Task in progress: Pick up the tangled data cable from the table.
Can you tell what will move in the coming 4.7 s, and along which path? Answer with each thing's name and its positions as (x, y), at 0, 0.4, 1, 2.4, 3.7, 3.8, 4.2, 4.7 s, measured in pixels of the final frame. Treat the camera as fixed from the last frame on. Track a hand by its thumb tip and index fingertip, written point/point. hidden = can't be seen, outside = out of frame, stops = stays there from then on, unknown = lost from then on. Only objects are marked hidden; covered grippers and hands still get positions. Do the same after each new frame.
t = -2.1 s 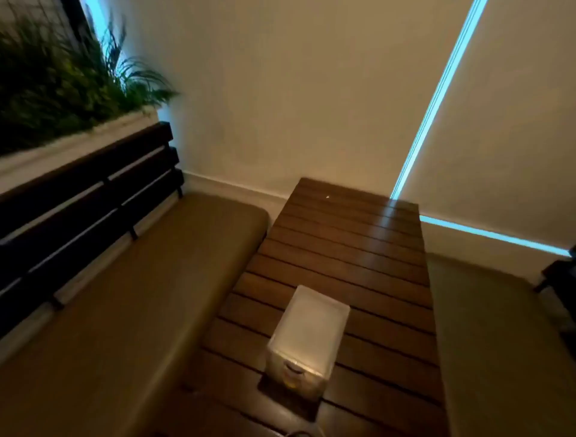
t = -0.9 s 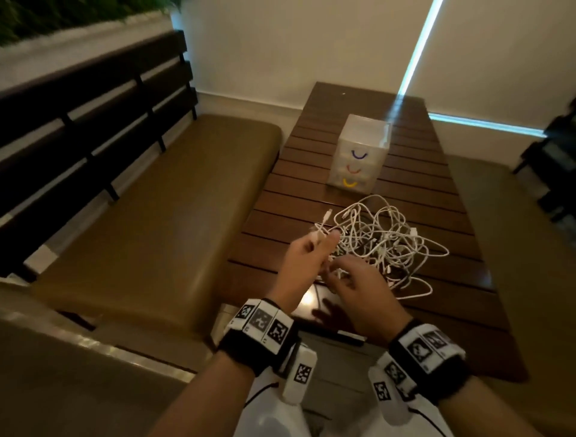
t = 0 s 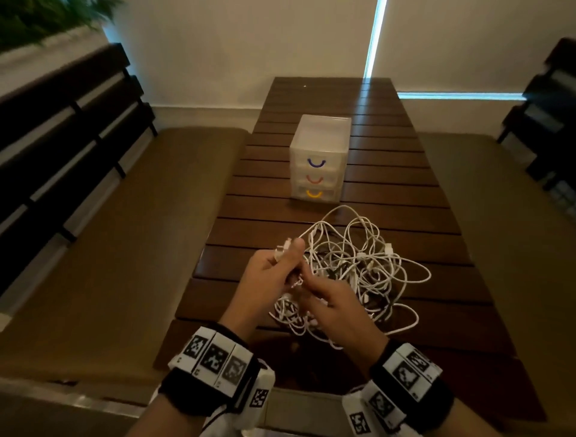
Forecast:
tangled bundle of data cables: (351, 270) (335, 262) (328, 266) (351, 262) (351, 263) (352, 263) (331, 270) (327, 258)
left hand: (299, 240)/(310, 278) (264, 246)/(292, 252) (219, 220)/(254, 255) (297, 263)/(306, 265) (281, 265)/(295, 240) (284, 269)/(295, 259) (271, 266)/(274, 278) (275, 253)/(280, 251)
right hand: (293, 289)/(282, 289) (281, 283)/(279, 293) (290, 291)/(303, 312) (294, 262)/(296, 285) (282, 263)/(287, 283) (286, 265)/(288, 283) (333, 262)/(333, 238) (333, 240)/(340, 247)

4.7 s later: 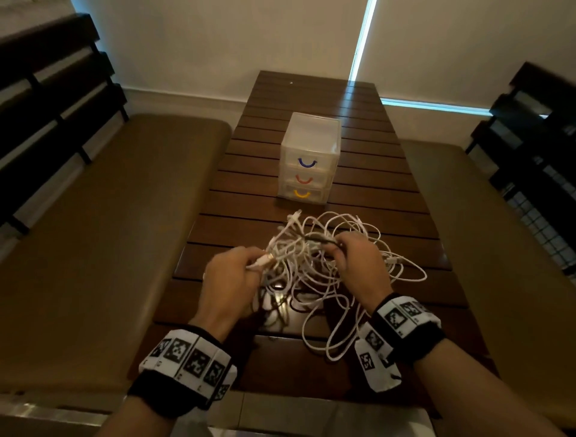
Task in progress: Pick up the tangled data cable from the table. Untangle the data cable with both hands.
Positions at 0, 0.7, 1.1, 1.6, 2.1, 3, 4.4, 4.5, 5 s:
tangled bundle of data cables: (320, 261) (292, 269) (321, 268) (296, 267) (300, 266) (321, 253) (282, 269) (291, 260) (296, 264)
white data cable: hidden hidden hidden (201, 283) (186, 271) hidden (209, 302) (199, 302) (92, 295)
left hand: (268, 255)/(272, 254) (244, 254)/(251, 255) (255, 245)/(259, 262) (202, 219)/(214, 232) (244, 248)/(251, 217) (296, 278)/(299, 243) (230, 226)/(245, 235) (223, 232)/(238, 238) (69, 247)/(96, 248)
right hand: (325, 243)/(331, 250) (309, 253)/(315, 236) (267, 274)/(268, 269) (298, 257)/(298, 256) (290, 271)/(298, 277) (292, 271)/(289, 274) (280, 257)/(282, 247) (237, 271)/(242, 239) (191, 294)/(191, 293)

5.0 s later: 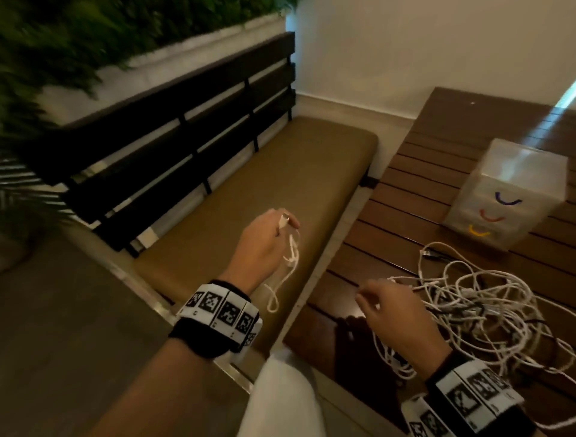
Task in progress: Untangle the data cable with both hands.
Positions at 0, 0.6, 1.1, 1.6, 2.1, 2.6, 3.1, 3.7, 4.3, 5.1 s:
tangled bundle of data cables: (481, 311) (481, 311) (484, 317) (525, 324) (539, 323) (531, 323) (532, 325) (519, 324) (527, 329) (538, 331)
white data cable: (288, 263) (298, 297) (303, 310) (318, 311) (357, 317) (353, 317) (422, 316) (353, 306) (366, 289) (374, 277)
left hand: (285, 220)/(300, 226) (308, 242)/(315, 262) (376, 277)/(381, 314) (430, 278)/(459, 311) (463, 296)/(479, 322) (431, 275)/(458, 323) (431, 215)/(474, 277) (467, 299)/(463, 288) (460, 293)/(457, 288) (462, 309)/(492, 293)
right hand: (356, 294)/(352, 293) (362, 330)/(368, 322) (384, 335)/(389, 339) (434, 306)/(420, 297) (445, 316)/(436, 315) (432, 328)/(443, 332) (441, 298)/(454, 325) (457, 308)/(451, 321) (458, 316)/(462, 334) (465, 306)/(456, 314)

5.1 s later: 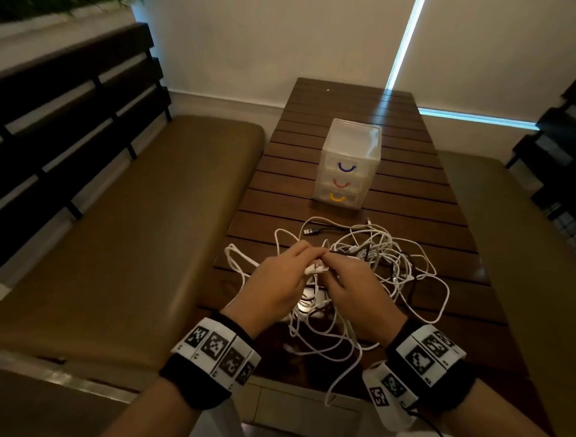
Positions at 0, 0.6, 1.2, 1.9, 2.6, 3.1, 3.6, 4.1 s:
tangled bundle of data cables: (360, 266) (349, 269) (367, 262) (349, 269) (359, 269) (339, 273) (338, 270) (357, 264)
white data cable: (239, 261) (273, 250) (257, 267) (288, 255) (262, 262) (270, 240) (276, 251) (274, 259)
left hand: (312, 266)/(332, 246) (282, 232)/(292, 247) (309, 273)/(341, 234) (298, 238)/(302, 256) (309, 276)/(328, 254) (293, 254)/(304, 258) (273, 245)/(287, 216) (310, 282)/(340, 240)
right hand: (315, 263)/(312, 272) (322, 265)/(320, 268) (324, 268)/(318, 268) (327, 265)/(326, 269) (323, 272)/(313, 271) (336, 250)/(327, 246) (333, 256)/(335, 267) (327, 278)/(311, 268)

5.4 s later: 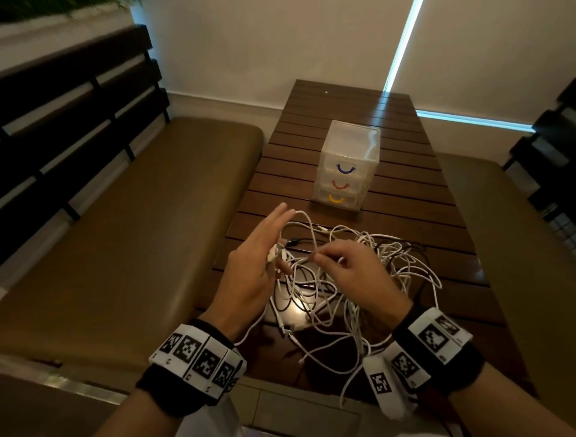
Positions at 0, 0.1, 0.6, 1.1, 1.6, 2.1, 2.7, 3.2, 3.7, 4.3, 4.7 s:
tangled bundle of data cables: (347, 279) (359, 273) (357, 263) stops
white data cable: (277, 257) (273, 262) (179, 278) (176, 289) (148, 282) (130, 274) (118, 307) (160, 272) (162, 293) (166, 291) (151, 291)
left hand: (276, 253)/(301, 210) (272, 265)/(301, 225) (171, 245)/(183, 233) (154, 225)/(175, 223) (130, 201)/(154, 211) (46, 185)/(78, 195) (129, 201)/(158, 207) (197, 296)/(196, 299) (131, 335)/(135, 345) (129, 317)/(140, 308) (129, 284)/(137, 288)
right hand: (313, 254)/(306, 256) (292, 262)/(289, 267) (252, 304)/(254, 303) (223, 302)/(224, 288) (175, 280)/(182, 293) (191, 268)/(195, 282) (113, 255)/(102, 246) (143, 184)/(133, 229) (147, 204)/(171, 246) (152, 215)/(176, 255) (166, 285)/(182, 286)

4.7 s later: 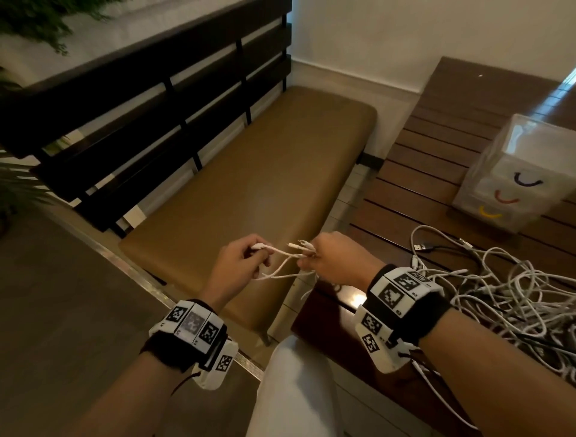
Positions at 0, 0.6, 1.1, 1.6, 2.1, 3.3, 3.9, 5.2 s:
white data cable: (284, 261) (295, 263) (296, 268) (285, 276) (291, 283) (412, 265) (419, 268) (423, 285)
left hand: (267, 248)/(273, 255) (295, 278)/(287, 262) (290, 272)/(277, 256) (218, 280)/(219, 289) (215, 291)/(217, 272) (407, 266)/(415, 281) (406, 276)/(398, 278) (426, 285)/(425, 299)
right hand: (298, 259)/(310, 264) (302, 256)/(310, 268) (305, 246)/(318, 264) (325, 220)/(330, 247) (321, 212)/(314, 234) (397, 262)/(401, 258) (406, 271)/(417, 266) (438, 266)/(443, 267)

